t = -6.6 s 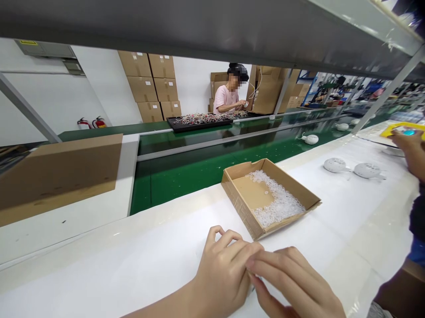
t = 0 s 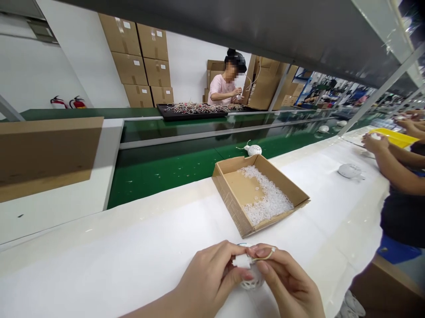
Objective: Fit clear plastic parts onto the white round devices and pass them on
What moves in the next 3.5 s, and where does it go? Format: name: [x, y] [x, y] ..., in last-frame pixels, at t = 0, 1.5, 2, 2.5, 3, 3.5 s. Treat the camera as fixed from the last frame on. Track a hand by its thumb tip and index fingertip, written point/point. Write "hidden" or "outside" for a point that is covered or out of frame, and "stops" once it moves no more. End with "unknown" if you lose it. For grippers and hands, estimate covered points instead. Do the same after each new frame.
white round device with wires: [248, 271] [251, 283] [249, 282] [246, 284] [251, 281] [233, 258]
left hand: [248, 269]/[249, 259] [251, 265]/[251, 249] [248, 260]/[251, 248] [249, 260]/[251, 252] [241, 257]/[248, 252] [243, 260]/[245, 245]
right hand: [260, 263]/[254, 257] [253, 261]/[251, 257] [259, 269]/[249, 261] [258, 280]/[251, 262] unknown

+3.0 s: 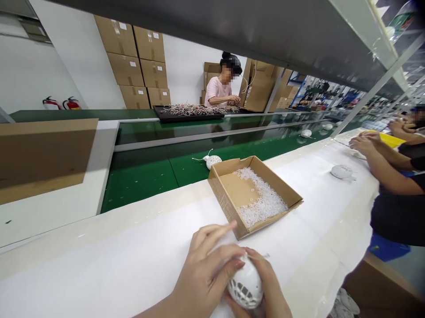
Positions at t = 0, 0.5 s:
white round device with wires: [245, 283] [228, 260]

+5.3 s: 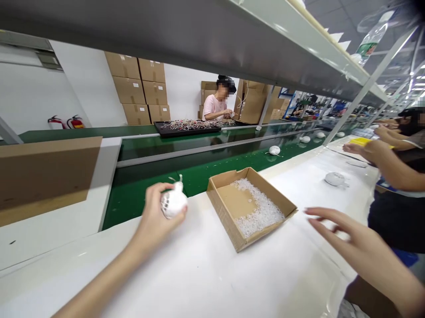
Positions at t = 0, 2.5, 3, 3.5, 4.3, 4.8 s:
white round device with wires: [173, 202] [230, 309] [232, 316] [224, 301] [211, 281] [213, 276]
left hand: [181, 207]/[172, 190] outside/[241, 300] outside/[244, 307] [244, 315]/[247, 289] [213, 267]/[231, 256] [221, 272]/[233, 266]
right hand: [296, 219]/[290, 216] [248, 312]/[244, 303] unknown

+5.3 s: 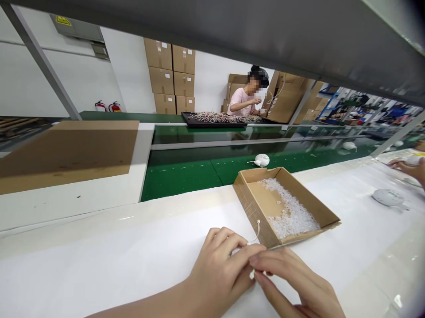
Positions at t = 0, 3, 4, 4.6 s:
white round device with wires: [262, 160] [258, 284] [243, 266] [245, 267]
left hand: [252, 264]/[266, 252] [268, 287]/[266, 280] [251, 262]/[256, 264] [253, 262]/[258, 264]

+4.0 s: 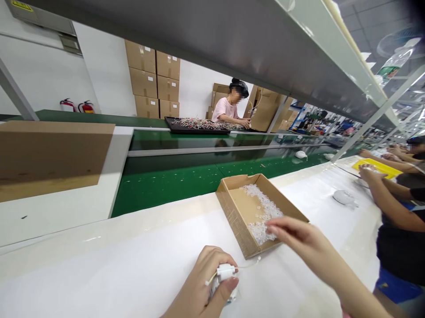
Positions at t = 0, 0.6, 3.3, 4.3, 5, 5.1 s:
white round device with wires: [224, 283] [226, 284] [232, 286] [226, 281] [231, 278] [234, 286]
left hand: [233, 277]/[238, 278] [234, 277]/[239, 278] [241, 279]/[246, 270] [225, 273]/[239, 272] [229, 291]/[242, 269] [230, 298]/[241, 269]
right hand: [267, 229]/[260, 229] [263, 266]/[257, 263] [273, 251]/[260, 242] [232, 281]/[224, 288] [239, 273]/[233, 271] [235, 276]/[231, 273]

